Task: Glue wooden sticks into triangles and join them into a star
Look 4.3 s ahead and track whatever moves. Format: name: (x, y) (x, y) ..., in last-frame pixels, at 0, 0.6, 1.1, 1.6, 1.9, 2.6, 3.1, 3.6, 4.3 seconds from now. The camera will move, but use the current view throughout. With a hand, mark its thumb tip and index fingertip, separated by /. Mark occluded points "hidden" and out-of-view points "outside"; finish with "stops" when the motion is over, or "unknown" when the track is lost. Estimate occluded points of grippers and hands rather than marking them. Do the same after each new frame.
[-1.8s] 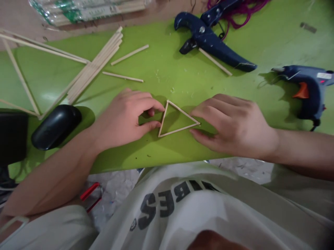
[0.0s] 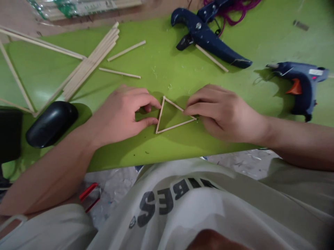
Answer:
left hand: (159, 118)/(158, 112) (160, 120)/(159, 110) (159, 120)/(159, 110) (159, 119)/(158, 110) (157, 120)/(158, 111) (155, 115)/(155, 115) (154, 109)/(155, 110) (155, 109)/(155, 106) (156, 111)/(155, 108)
right hand: (201, 109)/(182, 117) (200, 110)/(182, 117) (200, 111)/(182, 117) (199, 111)/(180, 118) (202, 110)/(181, 113) (185, 137)/(177, 111) (184, 131)/(175, 107) (182, 128)/(176, 106) (182, 126)/(177, 106)

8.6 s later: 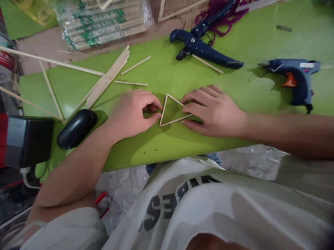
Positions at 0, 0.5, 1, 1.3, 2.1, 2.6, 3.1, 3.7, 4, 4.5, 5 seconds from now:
left hand: (158, 114)/(159, 112) (159, 113)/(160, 111) (160, 113)/(162, 110) stops

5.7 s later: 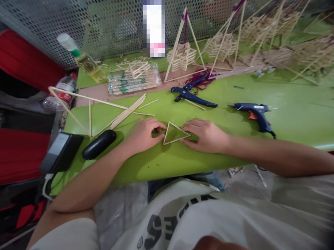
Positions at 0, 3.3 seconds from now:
left hand: (163, 134)/(165, 131) (93, 200)/(112, 182)
right hand: (183, 139)/(181, 133) outside/(154, 188)

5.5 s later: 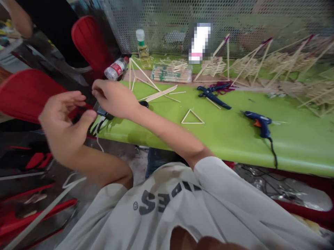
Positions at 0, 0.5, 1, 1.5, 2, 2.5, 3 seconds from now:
right hand: (95, 95)/(95, 96) (181, 124)/(182, 125) (208, 106)/(207, 109) (197, 120)/(200, 109) (194, 128)/(197, 110) (196, 125)/(198, 113) (196, 123)/(197, 114)

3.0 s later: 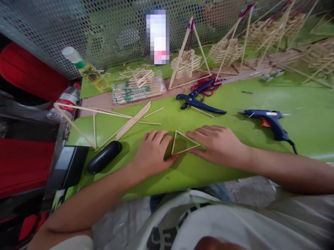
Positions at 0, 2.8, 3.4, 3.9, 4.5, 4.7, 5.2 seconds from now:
left hand: (176, 155)/(171, 139) (159, 136)/(155, 136) (160, 132)/(153, 132) (155, 133)/(150, 132) (155, 132)/(152, 132) (154, 132)/(151, 132) (157, 132)/(155, 131)

